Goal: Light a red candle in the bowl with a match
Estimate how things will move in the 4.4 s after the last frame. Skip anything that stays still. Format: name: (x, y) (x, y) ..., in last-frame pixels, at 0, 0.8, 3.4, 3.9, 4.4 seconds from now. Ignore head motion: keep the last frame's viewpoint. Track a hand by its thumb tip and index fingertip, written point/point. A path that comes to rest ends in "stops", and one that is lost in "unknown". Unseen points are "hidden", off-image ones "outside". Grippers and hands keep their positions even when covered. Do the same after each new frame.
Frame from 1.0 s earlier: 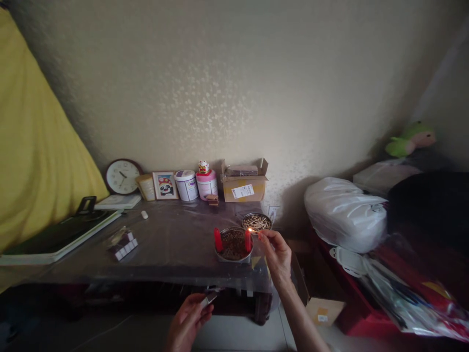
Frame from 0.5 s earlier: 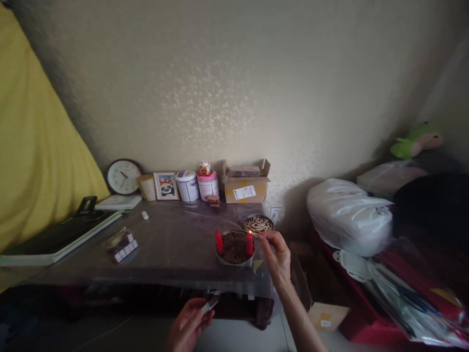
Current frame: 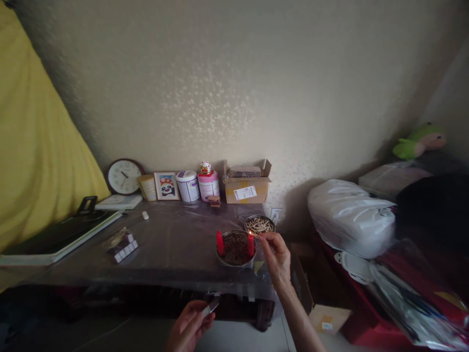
wooden match: (256, 235) (255, 235) (268, 226) hidden hidden
small matchbox: (210, 308) (210, 308) hidden hidden (247, 304)
right hand: (261, 238)/(260, 240) (263, 238)/(261, 239) (274, 230)/(271, 232) (274, 229)/(273, 229) (258, 305)/(255, 297)

